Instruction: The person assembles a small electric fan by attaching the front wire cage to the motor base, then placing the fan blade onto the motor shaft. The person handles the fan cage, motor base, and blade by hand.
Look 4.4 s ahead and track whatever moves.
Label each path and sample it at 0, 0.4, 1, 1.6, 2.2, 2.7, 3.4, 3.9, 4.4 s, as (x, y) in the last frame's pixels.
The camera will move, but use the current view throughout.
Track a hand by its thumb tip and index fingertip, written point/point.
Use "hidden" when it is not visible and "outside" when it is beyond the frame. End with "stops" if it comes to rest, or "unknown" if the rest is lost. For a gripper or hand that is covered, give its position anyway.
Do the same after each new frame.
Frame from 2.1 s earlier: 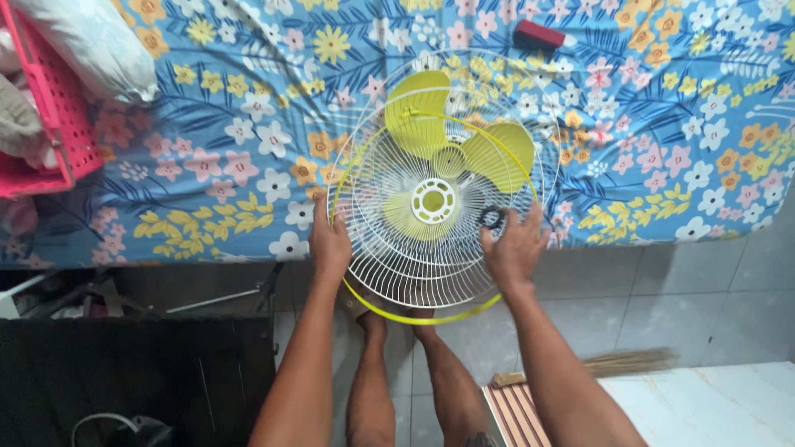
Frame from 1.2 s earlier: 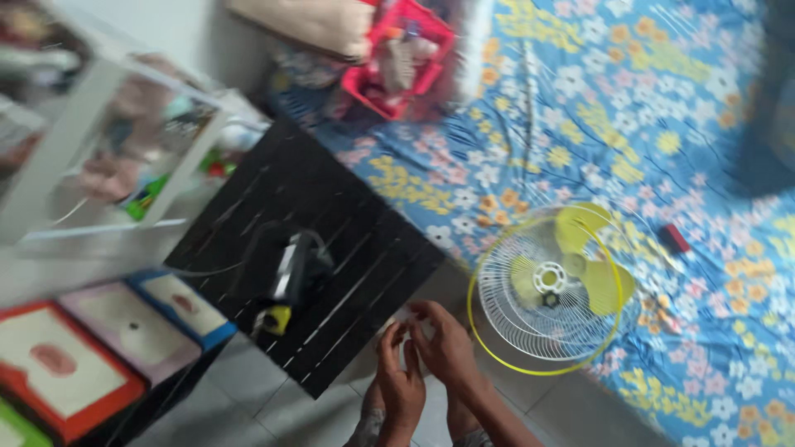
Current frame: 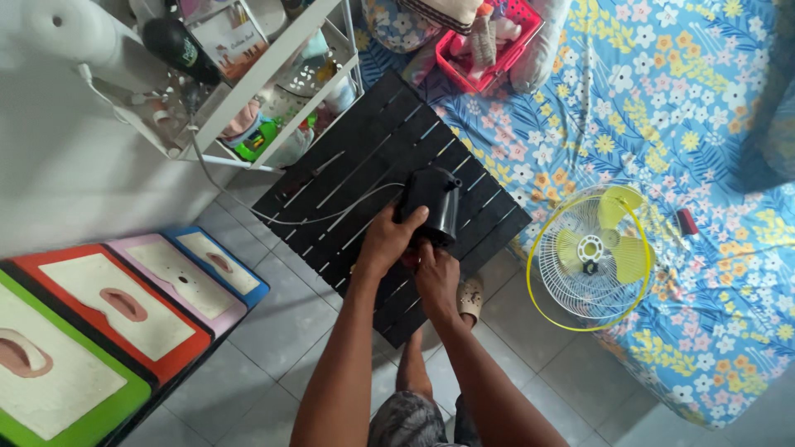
right hand: (421, 251)/(419, 240) (436, 245)/(410, 250) (435, 240)/(415, 242) (418, 244)/(408, 249) (423, 238)/(405, 242) (426, 235)/(403, 248) (427, 236)/(404, 247) (431, 238)/(407, 247) (416, 233)/(407, 246)

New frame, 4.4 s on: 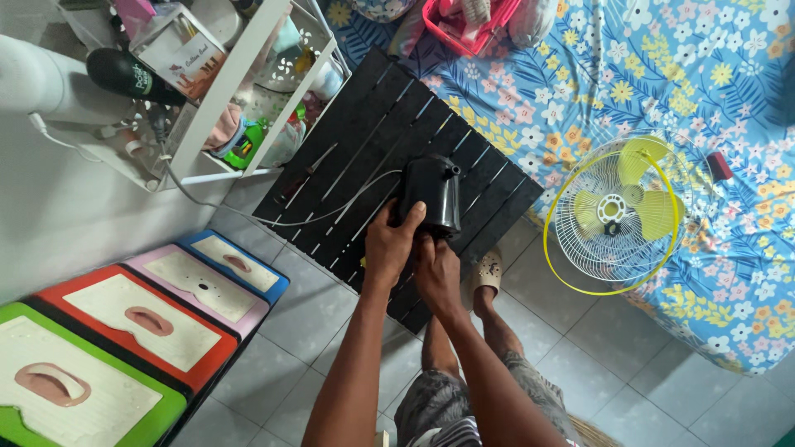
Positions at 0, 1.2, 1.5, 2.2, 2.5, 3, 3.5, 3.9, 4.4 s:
black fan motor base: (431, 195) (427, 197) (424, 194) (422, 191) (425, 200) (425, 196) (419, 201) stops
left hand: (423, 205)/(405, 202) (415, 204)/(406, 201) (413, 205)/(402, 201) (411, 199)/(407, 201) (406, 210)/(392, 207) (428, 234)/(422, 249) (421, 237)/(418, 246) (415, 241)/(408, 248) (420, 240)/(421, 253)
right hand: (426, 236)/(417, 248) (429, 237)/(409, 247) (430, 236)/(409, 246) (432, 229)/(410, 237) (434, 239)/(417, 261) (416, 201)/(444, 152) (413, 202)/(435, 164) stops

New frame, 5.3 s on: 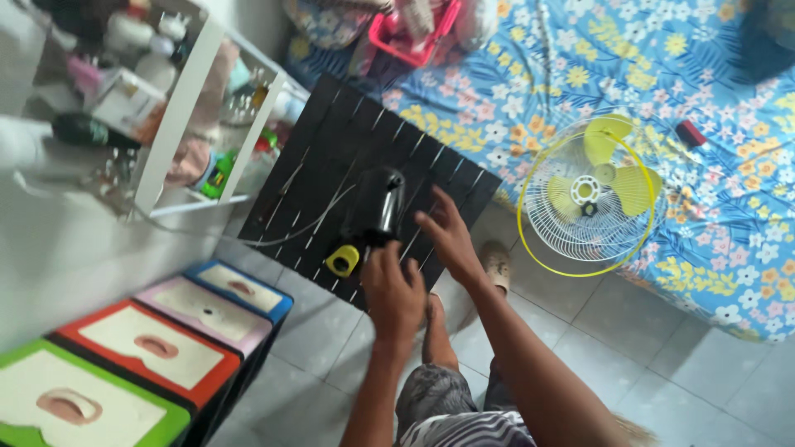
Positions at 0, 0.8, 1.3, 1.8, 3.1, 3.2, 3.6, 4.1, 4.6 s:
white wire fan cage with yellow rim: (584, 191) (584, 191) (584, 191) (591, 205) (459, 297) (448, 303) (433, 326) (469, 319) (494, 327)
black plastic locking nut: (589, 210) (589, 210) (589, 210) (605, 217) (462, 201) (442, 200) (422, 206) (430, 228) (430, 228)
left hand: (415, 263)/(397, 244) (545, 270)/(540, 261) (502, 222)/(487, 195) (498, 215)/(496, 200) (384, 343)/(376, 325) (375, 351)/(368, 333) (360, 367)/(356, 345) (377, 334)/(376, 313) (379, 329)/(377, 299)
right hand: (419, 217)/(435, 189) (586, 282)/(583, 274) (585, 287)/(603, 295) (564, 239)/(586, 224) (445, 220)/(459, 194) (431, 216)/(442, 192) (424, 217)/(432, 193) (540, 288)/(555, 252) (601, 277)/(603, 244)

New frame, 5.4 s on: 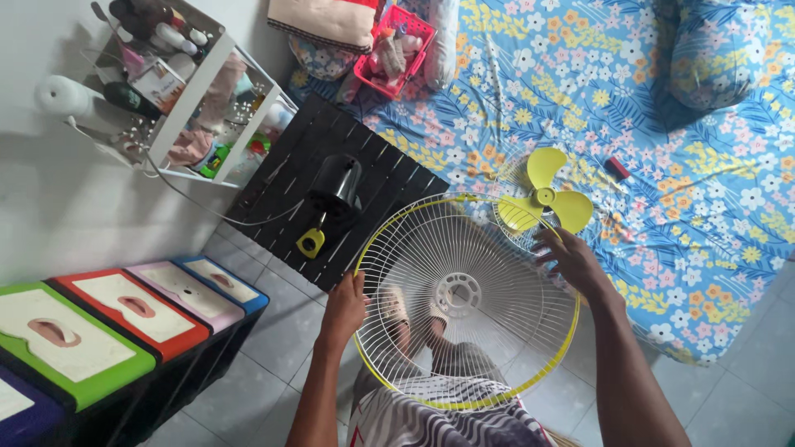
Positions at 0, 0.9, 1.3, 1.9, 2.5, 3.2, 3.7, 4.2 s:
white wire fan cage with yellow rim: (458, 294) (461, 308) (458, 313) (461, 313) (472, 311) (470, 317) (475, 316) (477, 312)
left hand: (366, 286)/(362, 274) (368, 274)/(368, 266) (363, 278)/(368, 270) (359, 284)/(369, 290) (373, 278)/(378, 268) (381, 271)/(377, 277) (381, 273)/(387, 255) (384, 267)/(388, 248)
right hand: (546, 236)/(535, 239) (539, 252)/(541, 236) (539, 237)/(535, 227) (525, 227)/(514, 228) (542, 231)/(538, 223) (551, 242)/(543, 224) (545, 238)/(549, 231) (555, 227)/(555, 232)

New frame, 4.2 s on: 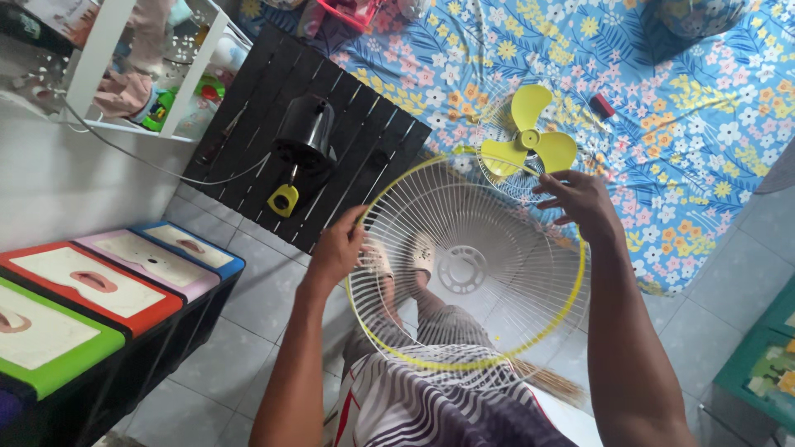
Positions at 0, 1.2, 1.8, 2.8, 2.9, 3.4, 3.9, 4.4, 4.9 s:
white wire fan cage with yellow rim: (462, 269) (448, 276) (445, 275) (444, 276) (445, 274) (451, 273) (456, 272) stops
left hand: (362, 226)/(366, 206) (347, 230)/(352, 213) (345, 231)/(352, 216) (348, 241)/(345, 226) (346, 247)/(345, 232) (345, 265)/(343, 236) (348, 268)/(346, 237) (349, 270)/(349, 239) (352, 280)/(351, 259)
right hand: (545, 176)/(543, 181) (524, 189)/(524, 183) (522, 192)/(523, 190) (522, 194)/(520, 190) (522, 194)/(520, 189) (544, 206)/(538, 203) (555, 209)/(554, 207) (559, 215)/(549, 207) (561, 216)/(552, 203)

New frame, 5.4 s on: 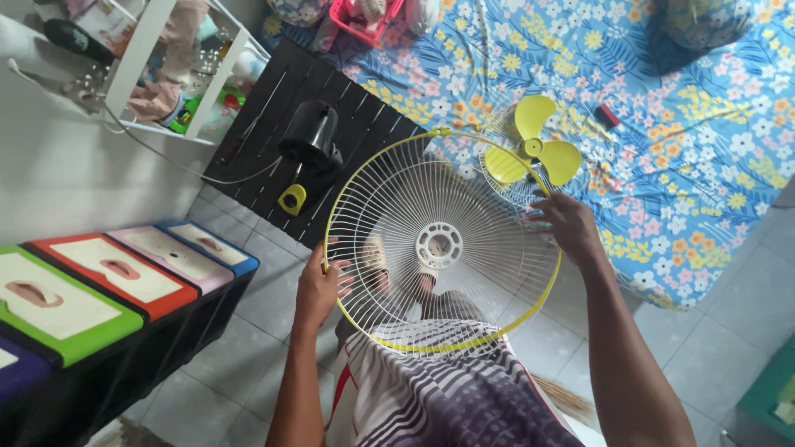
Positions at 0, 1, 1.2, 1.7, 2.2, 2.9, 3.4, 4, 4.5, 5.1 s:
white wire fan cage with yellow rim: (439, 245) (411, 179) (411, 176) (400, 174) (400, 164) (406, 158) (414, 156) (408, 163) (398, 170) (394, 178)
left hand: (337, 264)/(335, 239) (303, 209)/(297, 184) (303, 206)/(297, 181) (299, 215)/(291, 190) (304, 212)/(294, 189) (316, 218)/(305, 195) (323, 220)/(310, 198) (316, 223)/(303, 202) (307, 230)/(294, 209) (303, 234)/(290, 212)
right hand: (545, 203)/(535, 194) (503, 238)/(511, 223) (505, 235)/(513, 218) (488, 243)/(494, 234) (462, 253)/(476, 241) (426, 268)/(439, 255) (449, 262)/(455, 259) (457, 264)/(465, 257) (467, 256)/(473, 248) (489, 237)/(495, 239)

